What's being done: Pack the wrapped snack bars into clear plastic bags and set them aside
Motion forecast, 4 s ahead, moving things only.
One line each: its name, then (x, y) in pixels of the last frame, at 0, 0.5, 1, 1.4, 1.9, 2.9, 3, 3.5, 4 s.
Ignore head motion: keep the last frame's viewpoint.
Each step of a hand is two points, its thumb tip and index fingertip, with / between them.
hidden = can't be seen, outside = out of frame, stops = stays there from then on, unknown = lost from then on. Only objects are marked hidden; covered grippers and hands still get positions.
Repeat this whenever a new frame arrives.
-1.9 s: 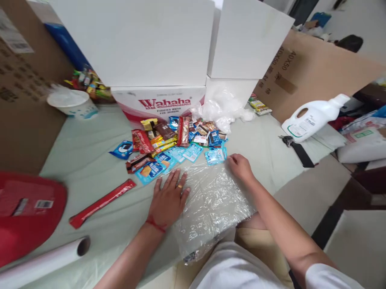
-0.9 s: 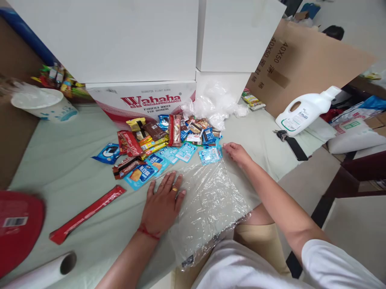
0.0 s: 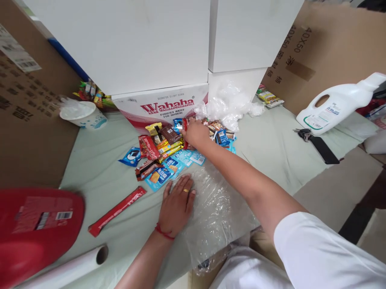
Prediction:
clear plastic wrap sheet: (216, 215) (224, 212) (226, 221) (220, 221) (223, 221) (228, 209) (228, 210) (224, 221) (213, 227)
red wrapped snack bar: (185, 132) (187, 121) (204, 204) (202, 202) (205, 201) stops
red wrapped snack bar: (149, 148) (149, 148) (149, 148) (149, 148) (149, 148) (149, 148) (149, 148) (149, 148) (138, 147)
right hand: (182, 129)/(192, 122) (190, 129)/(191, 126) (213, 205)/(209, 202) (209, 209)/(202, 193) (214, 203)/(206, 193) (204, 282)/(189, 256) (210, 288)/(190, 266) (196, 189)/(192, 189) (138, 154)/(146, 148)

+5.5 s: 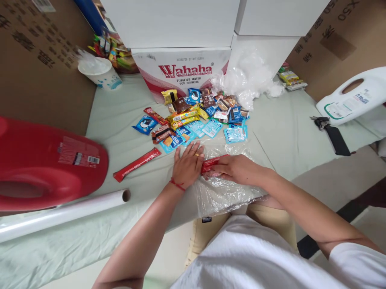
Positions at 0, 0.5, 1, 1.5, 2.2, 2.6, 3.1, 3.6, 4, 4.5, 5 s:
clear plastic wrap sheet: (228, 185) (230, 180) (224, 179) (220, 166) (218, 167) (218, 169) (226, 171) (226, 170) (222, 170) (220, 167) (219, 167)
red wrapped snack bar: (212, 164) (212, 164) (212, 164) (214, 165) (216, 166) (218, 165) (222, 163) (222, 163) (220, 162) (218, 162) (213, 162)
red wrapped snack bar: (215, 173) (222, 175) (222, 175) (223, 176) (218, 175) (222, 175) (226, 175) (226, 175) (222, 175) (222, 173) (214, 173)
left hand: (202, 155)/(205, 147) (204, 156)/(205, 148) (195, 153)/(198, 147) (208, 202)/(195, 167) (189, 188)/(192, 191) (188, 188)/(192, 191) (202, 202)/(197, 180) (205, 191)/(198, 173) (196, 184)/(198, 176) (186, 173)/(190, 167) (190, 165)/(187, 155)
right hand: (219, 176)/(209, 172) (237, 212)/(226, 207) (231, 191)/(226, 189) (220, 161)/(216, 164) (210, 182)/(207, 179) (210, 187)/(209, 188) (257, 194)/(256, 158) (247, 162)/(246, 163) (235, 177)/(232, 172) (229, 155)/(226, 159) (220, 160)/(219, 164)

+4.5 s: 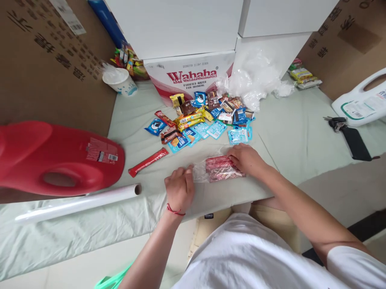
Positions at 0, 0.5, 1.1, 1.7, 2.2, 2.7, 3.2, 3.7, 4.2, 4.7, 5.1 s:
clear plastic wrap sheet: (222, 168) (222, 167) (223, 164) (222, 165) (225, 160) (227, 160) (232, 165) (220, 168) stops
red wrapped snack bar: (221, 163) (216, 163) (217, 159) (215, 160) (224, 159) (229, 159) (230, 167) (217, 164) stops
red wrapped snack bar: (224, 173) (217, 173) (214, 171) (220, 172) (228, 168) (231, 168) (233, 177) (218, 174) (215, 174) stops
left hand: (189, 172)/(193, 166) (194, 165)/(191, 155) (184, 152)/(184, 162) (218, 178)/(222, 168) (220, 171)/(220, 162) (229, 172)/(225, 153) (227, 174)/(228, 164) (207, 170)/(202, 154) (186, 163)/(183, 162) (196, 160)/(199, 161) (200, 162)/(196, 159)
right hand: (231, 157)/(229, 160) (222, 161)/(221, 164) (212, 169)/(213, 158) (221, 161)/(213, 155) (220, 146)/(218, 141) (220, 145)/(221, 146) (222, 150)/(221, 149) (227, 175)/(213, 172) (226, 178)/(211, 173) (224, 178)/(211, 174) (223, 180)/(212, 177)

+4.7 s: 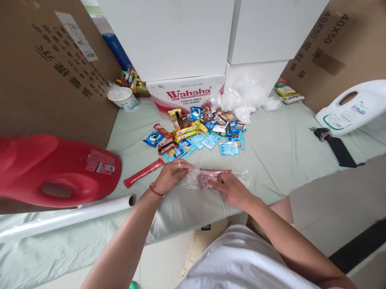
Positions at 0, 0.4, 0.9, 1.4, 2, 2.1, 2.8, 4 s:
clear plastic wrap sheet: (214, 178) (215, 177) (220, 176) (225, 179) (225, 181) (224, 181) (217, 174) (231, 169)
red wrapped snack bar: (214, 173) (214, 172) (216, 171) (218, 172) (219, 172) (218, 173) (217, 170) (223, 168)
red wrapped snack bar: (209, 182) (208, 182) (217, 179) (225, 182) (226, 184) (226, 185) (220, 181) (235, 173)
left hand: (191, 169)/(194, 170) (195, 171)/(191, 168) (210, 177)/(213, 176) (223, 183)/(215, 178) (223, 184)/(216, 174) (224, 184)/(218, 173) (220, 188)/(221, 171) (228, 171)/(234, 171)
right hand: (218, 186)/(206, 182) (218, 189)/(207, 186) (216, 195)/(214, 195) (239, 167)/(240, 171) (241, 182)/(243, 183) (241, 185)/(243, 186) (224, 185)/(219, 182) (255, 176)/(244, 169)

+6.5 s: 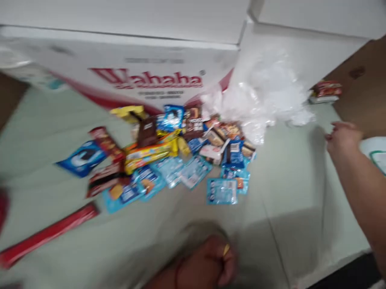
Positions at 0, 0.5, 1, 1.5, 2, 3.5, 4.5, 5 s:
clear plastic wrap sheet: (213, 103) (213, 103) (223, 101) (226, 208) (247, 242) (249, 262) (262, 255) outside
left hand: (241, 278)/outside (242, 277)/(254, 253) (227, 274)/(220, 263) (199, 226)/(223, 212) (229, 245)/(222, 230) (239, 256)/(226, 242) (221, 250)/(216, 234) (261, 279)/(251, 273)
right hand: (332, 123)/(330, 125) (260, 153)/(255, 146) (217, 119)/(210, 108) (245, 224)/(246, 215) (285, 265)/(284, 260) (276, 286)/(272, 244) outside/(317, 282) outside

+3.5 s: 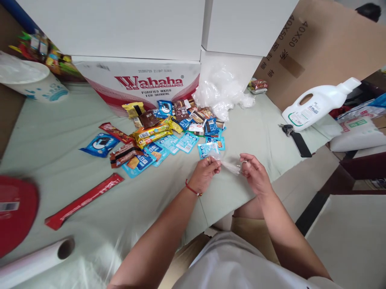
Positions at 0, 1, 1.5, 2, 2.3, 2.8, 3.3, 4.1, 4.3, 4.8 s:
clear plastic wrap sheet: (230, 166) (234, 158) (238, 169) (232, 166) (227, 166) (214, 172) (211, 175) (200, 179) (200, 182) (191, 172)
left hand: (223, 162)/(217, 166) (214, 164)/(209, 160) (235, 165)/(231, 169) (200, 171)/(198, 176) (202, 177)/(199, 180) (174, 179)/(171, 185) (168, 181)/(164, 187) (168, 154)/(162, 163) (167, 157)/(163, 162) (139, 152)/(137, 164)
right hand: (242, 165)/(240, 157) (261, 161)/(261, 162) (253, 166)/(251, 166) (269, 153)/(262, 150) (246, 169)/(244, 167) (250, 167)/(250, 167) (249, 169)/(242, 167) (230, 156)/(223, 162) (210, 167)/(209, 171) (227, 170)/(223, 174)

